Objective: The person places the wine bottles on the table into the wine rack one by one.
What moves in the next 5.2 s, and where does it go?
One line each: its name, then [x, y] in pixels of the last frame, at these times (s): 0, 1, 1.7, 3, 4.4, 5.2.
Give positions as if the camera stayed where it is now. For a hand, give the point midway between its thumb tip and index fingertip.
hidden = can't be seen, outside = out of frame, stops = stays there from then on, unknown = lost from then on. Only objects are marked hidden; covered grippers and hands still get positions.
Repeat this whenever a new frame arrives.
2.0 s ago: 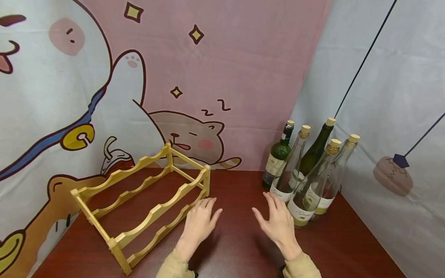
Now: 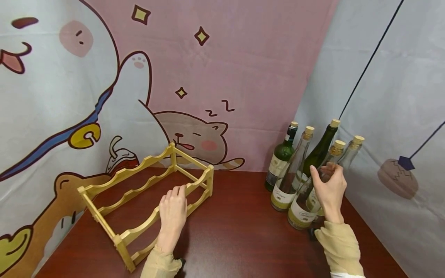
clear corked wine bottle with white and yellow label: [314, 191] [314, 191] [315, 190] [295, 199] [272, 209] [267, 212]
left hand: [185, 192] [185, 191] [185, 192] [198, 190] [253, 220] [255, 223]
right hand: [324, 166] [325, 167] [327, 167] [316, 176] [295, 190] [290, 193]

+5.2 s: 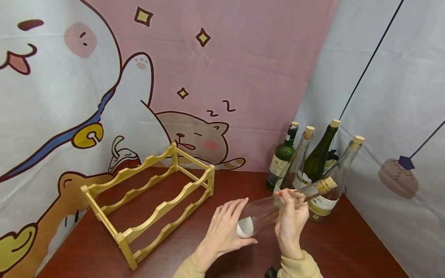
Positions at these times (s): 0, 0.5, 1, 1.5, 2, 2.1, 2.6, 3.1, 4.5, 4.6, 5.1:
clear corked wine bottle with white and yellow label: [268, 211] [266, 211] [262, 210] [259, 208] [257, 207] [256, 207] [251, 205] [248, 204] [243, 203] [243, 204] [243, 208]
left hand: [255, 222] [251, 221] [247, 220] [245, 219] [243, 218] [242, 218] [237, 215] [235, 214] [230, 212] stops
right hand: [290, 192] [287, 193] [284, 192] [280, 191] [278, 191] [277, 191] [270, 191] [269, 194] [278, 198] [277, 198] [275, 202]

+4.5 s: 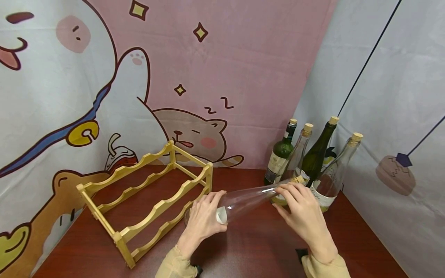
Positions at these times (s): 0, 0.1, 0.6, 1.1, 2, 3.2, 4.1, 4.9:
clear corked wine bottle with white and yellow label: [242, 202] [242, 202] [242, 206] [243, 208] stops
right hand: [277, 196] [276, 196] [273, 199] [270, 203] [275, 213] stops

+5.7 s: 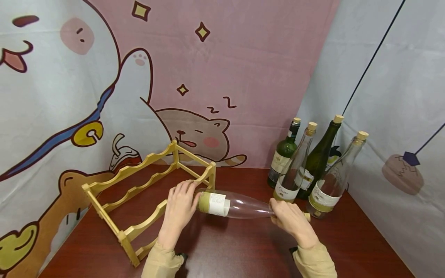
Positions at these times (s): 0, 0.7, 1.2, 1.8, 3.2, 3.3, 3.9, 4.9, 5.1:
clear corked wine bottle with white and yellow label: [246, 208] [243, 206] [241, 206] [241, 205] [225, 203] [223, 203] [213, 200] [200, 192] [198, 191]
left hand: [201, 189] [189, 189] stops
right hand: [278, 215] [273, 216] [270, 217] [270, 216] [251, 218] [248, 218] [237, 216] [224, 211] [222, 209]

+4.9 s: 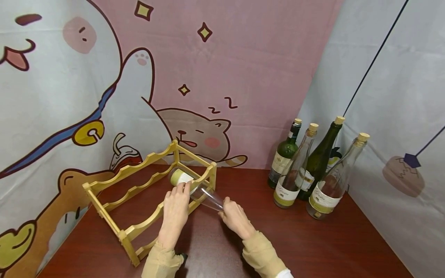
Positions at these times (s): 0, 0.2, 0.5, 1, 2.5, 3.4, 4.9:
clear corked wine bottle with white and yellow label: [200, 192] [198, 192] [195, 190] [192, 188] [186, 183] stops
right hand: [225, 211] [223, 209] [219, 208] [214, 205] [206, 199] [204, 199] [209, 200]

